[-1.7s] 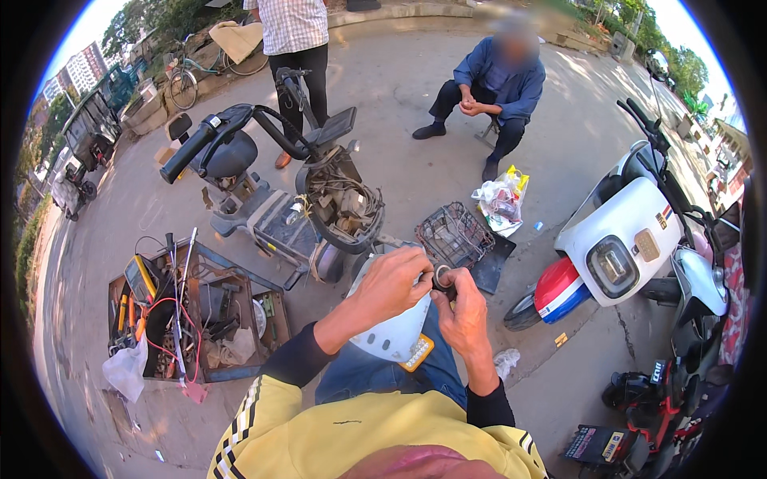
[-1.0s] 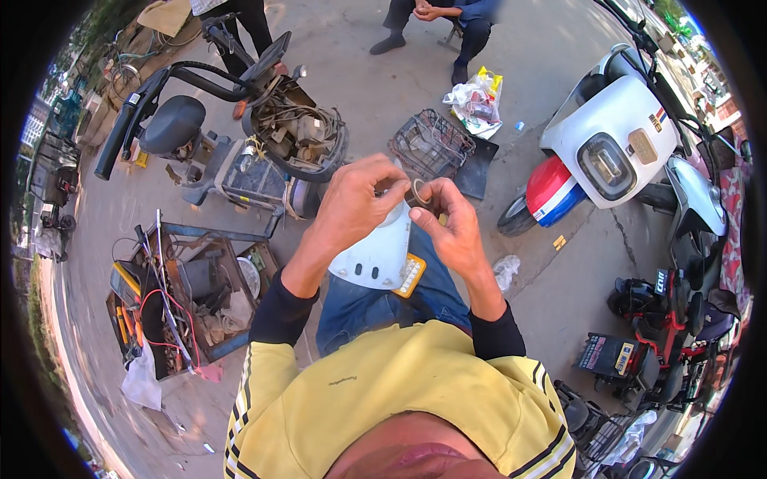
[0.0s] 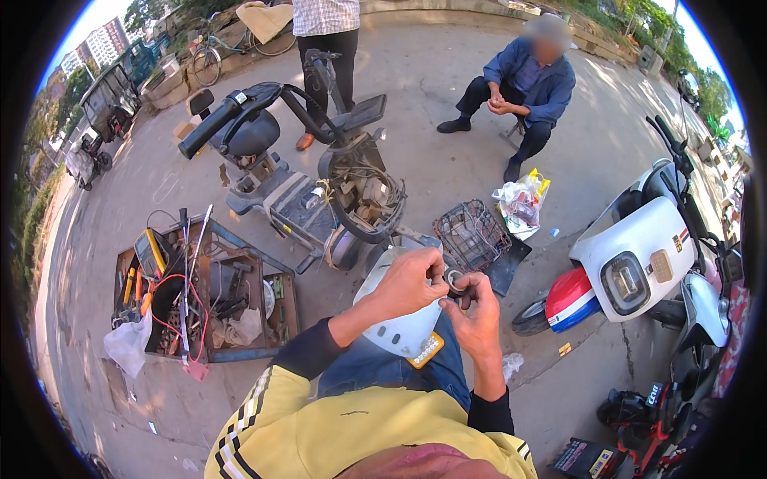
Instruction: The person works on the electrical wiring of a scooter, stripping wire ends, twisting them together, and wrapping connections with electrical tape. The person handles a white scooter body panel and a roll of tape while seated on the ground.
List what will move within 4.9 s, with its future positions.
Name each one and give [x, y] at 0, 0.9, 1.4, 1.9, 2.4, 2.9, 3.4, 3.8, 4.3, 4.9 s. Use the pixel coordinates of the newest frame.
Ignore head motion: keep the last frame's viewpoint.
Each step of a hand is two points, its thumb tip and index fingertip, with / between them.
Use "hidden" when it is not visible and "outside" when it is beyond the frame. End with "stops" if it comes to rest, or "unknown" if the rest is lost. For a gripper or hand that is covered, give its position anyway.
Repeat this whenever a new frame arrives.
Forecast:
roll of black electrical tape: [455, 281] [462, 277] [467, 269] [464, 267] [458, 273] [466, 287] [454, 283] [479, 269] [502, 267] [485, 283]
left hand: [438, 282]/[433, 277] [423, 286]/[426, 286] [418, 279]/[430, 270] [447, 290]/[448, 252] [441, 279]/[439, 273] [443, 292]/[443, 289] [430, 291]/[433, 287] [441, 297]/[457, 286] [451, 314]/[470, 293] [446, 327]/[436, 272]
right hand: [448, 301]/[460, 287] [475, 273]/[474, 265] [478, 266]/[481, 257] [472, 264]/[479, 254] [468, 269]/[477, 254] [459, 299]/[465, 293] [449, 299]/[460, 293] [468, 285]/[482, 279] [489, 284]/[507, 278] [472, 299]/[487, 295]

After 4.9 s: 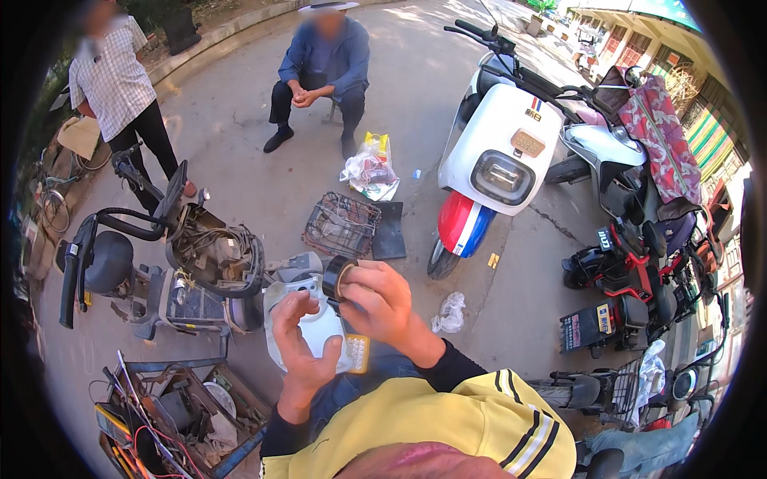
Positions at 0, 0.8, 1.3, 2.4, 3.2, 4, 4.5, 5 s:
roll of black electrical tape: [339, 278] [320, 303] [327, 293] [323, 304] [329, 298] [330, 283] [338, 286] [352, 284]
left hand: [340, 335]/[293, 296] [340, 333]/[310, 288] [341, 333]/[317, 293] [345, 340]/[306, 282] [333, 331]/[311, 293] [327, 323]/[322, 298] [335, 317]/[334, 307] [346, 312]/[346, 307]
right hand: [342, 297]/[344, 289] [340, 327]/[330, 311] [337, 312]/[337, 303] [332, 323]/[330, 311] [333, 314]/[327, 303] [337, 302]/[333, 291] [345, 302]/[342, 291] [360, 301]/[357, 290]

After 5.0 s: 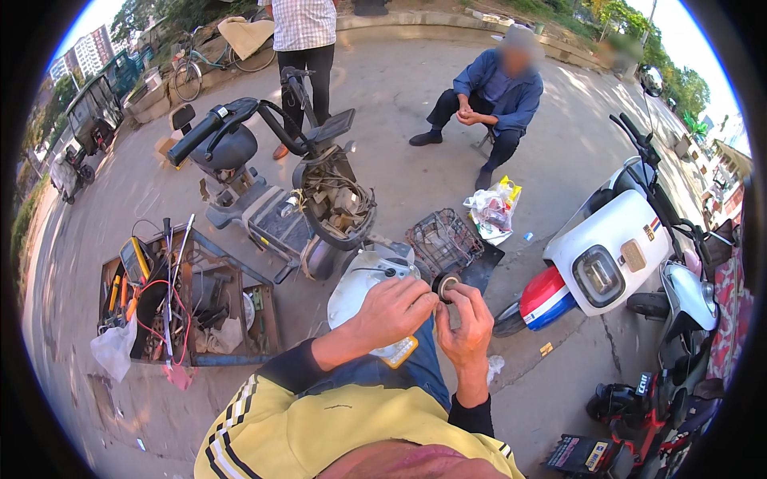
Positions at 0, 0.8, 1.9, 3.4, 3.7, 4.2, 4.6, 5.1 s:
roll of black electrical tape: [447, 286] [431, 286] hidden [414, 291] [413, 297] [415, 291] [419, 287] [425, 311]
left hand: [427, 306]/[432, 301] [421, 299]/[418, 295] [376, 306]/[383, 295] [402, 295]/[398, 289] [400, 304]/[396, 297] [402, 304]/[398, 299] [404, 304]/[411, 292] [412, 325]/[415, 316]
right hand: [443, 304]/[449, 293] [430, 299]/[434, 290] [317, 131]/[329, 81] [407, 298]/[411, 290] [406, 301]/[411, 298] [410, 302]/[415, 296] [415, 300]/[420, 293] [427, 317]/[421, 314]

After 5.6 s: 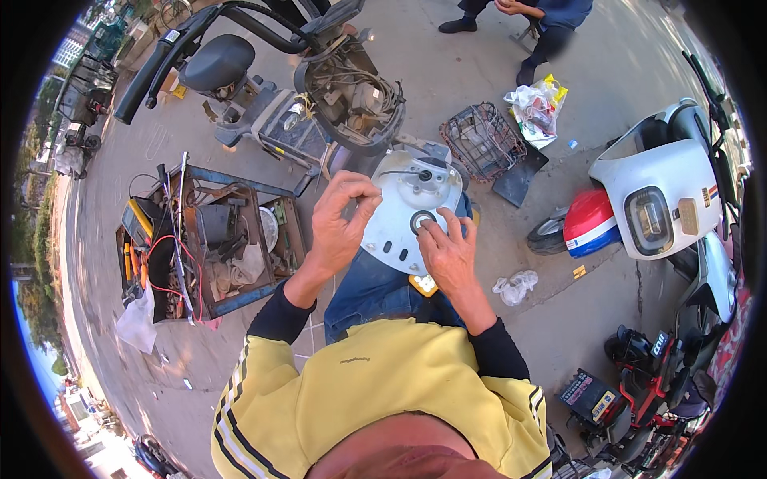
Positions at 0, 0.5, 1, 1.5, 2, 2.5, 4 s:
short strip of black tape: [379, 196] [376, 115] [393, 86] [395, 84] [392, 92] [391, 90] [391, 84]
left hand: [378, 199]/[375, 191] [372, 118]/[369, 111] [390, 88]/[383, 76] [392, 81]/[389, 72] [387, 86]/[378, 74] [382, 87]/[373, 78] [382, 74]/[383, 74]
right hand: [425, 239]/[425, 231] [422, 189]/[423, 181] [405, 97]/[407, 85] [393, 92]/[390, 86] [393, 95]/[392, 94] [396, 86]/[393, 88] [397, 86]/[395, 86]

